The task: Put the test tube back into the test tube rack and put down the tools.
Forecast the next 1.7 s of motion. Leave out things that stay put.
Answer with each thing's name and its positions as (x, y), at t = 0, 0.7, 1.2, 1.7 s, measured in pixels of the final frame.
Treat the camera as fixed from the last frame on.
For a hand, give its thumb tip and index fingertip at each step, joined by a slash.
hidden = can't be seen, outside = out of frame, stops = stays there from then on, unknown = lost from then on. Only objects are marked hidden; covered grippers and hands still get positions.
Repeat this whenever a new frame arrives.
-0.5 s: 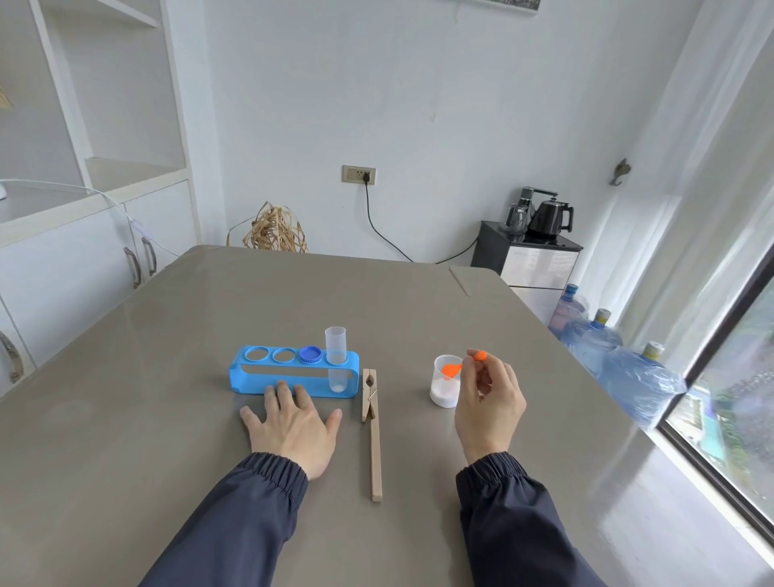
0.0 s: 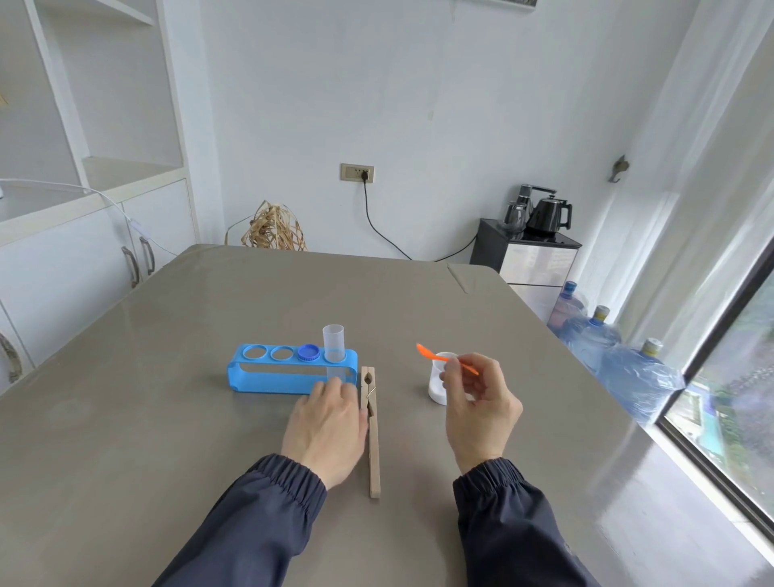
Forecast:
small orange plastic spoon: (446, 359) (394, 399) stops
left hand: (363, 403)/(347, 409) (383, 428)/(386, 393) (383, 427)/(384, 386) (389, 426)/(385, 389)
right hand: (455, 361)/(455, 366) (396, 402)/(396, 404) stops

